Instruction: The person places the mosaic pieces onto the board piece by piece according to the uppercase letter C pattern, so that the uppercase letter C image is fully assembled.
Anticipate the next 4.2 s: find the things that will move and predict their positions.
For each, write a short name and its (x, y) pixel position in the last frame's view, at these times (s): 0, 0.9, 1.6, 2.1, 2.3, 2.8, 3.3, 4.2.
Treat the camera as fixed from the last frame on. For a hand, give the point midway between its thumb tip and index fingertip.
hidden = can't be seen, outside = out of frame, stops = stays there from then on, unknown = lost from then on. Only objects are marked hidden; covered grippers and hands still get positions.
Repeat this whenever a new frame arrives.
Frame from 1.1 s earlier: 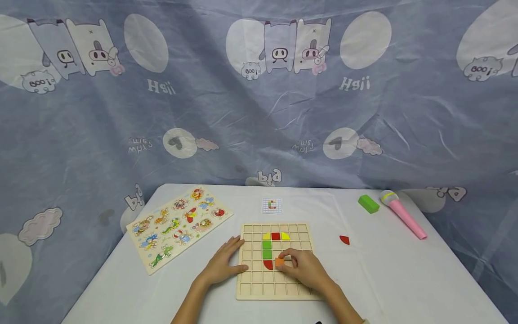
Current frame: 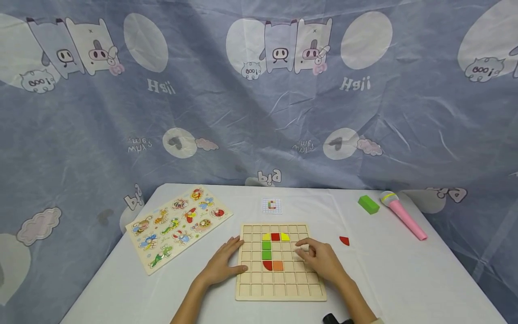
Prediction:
red quarter-circle mosaic piece: (345, 240) (345, 240) (338, 244) (338, 244) (339, 244) (326, 245) (296, 262) (288, 265)
right hand: (302, 249) (353, 242) (339, 245) (345, 246) (346, 245) (332, 247) (301, 263) (293, 265)

